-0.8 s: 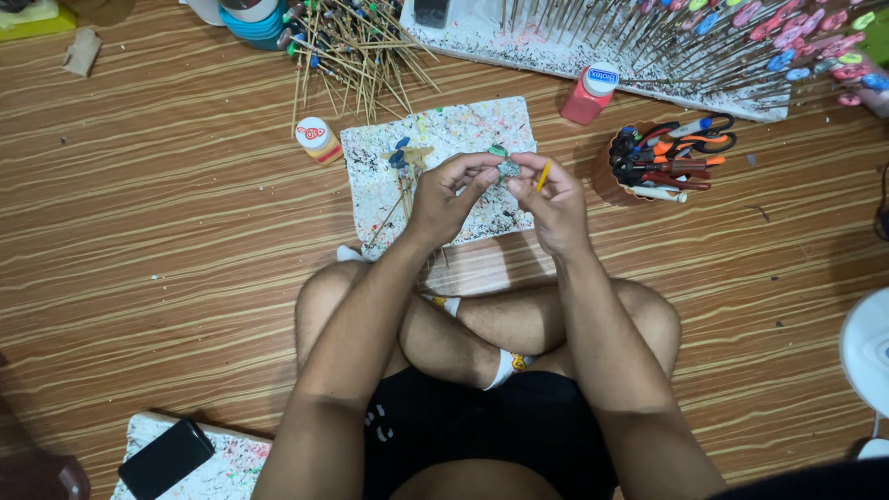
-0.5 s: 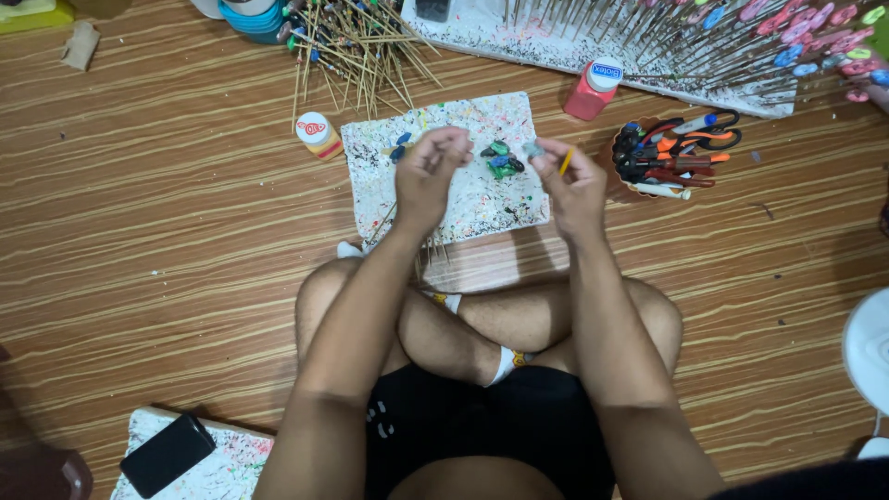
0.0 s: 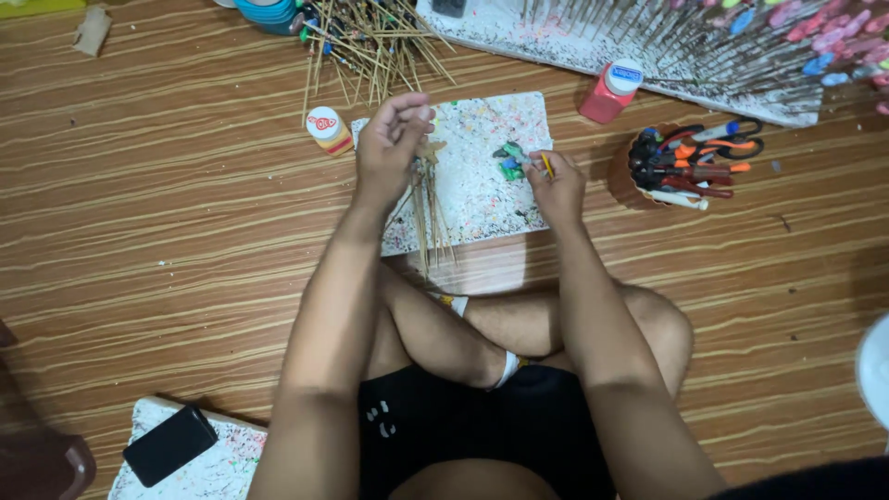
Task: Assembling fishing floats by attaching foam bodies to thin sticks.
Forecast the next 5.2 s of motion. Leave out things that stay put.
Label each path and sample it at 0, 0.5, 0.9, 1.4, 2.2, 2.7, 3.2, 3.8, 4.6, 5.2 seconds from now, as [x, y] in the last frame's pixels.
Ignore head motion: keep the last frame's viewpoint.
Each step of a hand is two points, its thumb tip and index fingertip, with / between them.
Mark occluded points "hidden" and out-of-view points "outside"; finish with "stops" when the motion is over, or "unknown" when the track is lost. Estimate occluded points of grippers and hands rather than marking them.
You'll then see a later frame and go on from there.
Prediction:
yellow craft knife: [547, 165] [534, 175] [540, 166] [540, 163] [543, 160] [546, 173] [545, 192] [521, 204] [525, 199] [525, 213]
small gray-green foam body: [525, 161] [516, 164] [503, 166] hidden hidden hidden hidden hidden hidden hidden
thin wooden stick with gray foam tip: hidden hidden hidden hidden [316, 41] [487, 95] [523, 206] [525, 196] [577, 122] [579, 144]
left hand: [428, 112]/[426, 97] [408, 118]/[403, 110] [376, 101]/[373, 106] [392, 75]/[369, 54] [347, 74]/[329, 54] [478, 186]/[480, 159] [506, 249]/[491, 185] [486, 205]/[487, 184] [500, 202]/[494, 171] [498, 208]/[497, 181]
right hand: [526, 169]/[531, 156] [518, 172]/[524, 159] [524, 171]/[528, 157] [522, 169]/[525, 156] [523, 162]/[525, 151] [523, 164]/[522, 147] [528, 191]/[520, 164] [509, 216]/[507, 196] [523, 196]/[522, 192] [511, 208]/[509, 200]

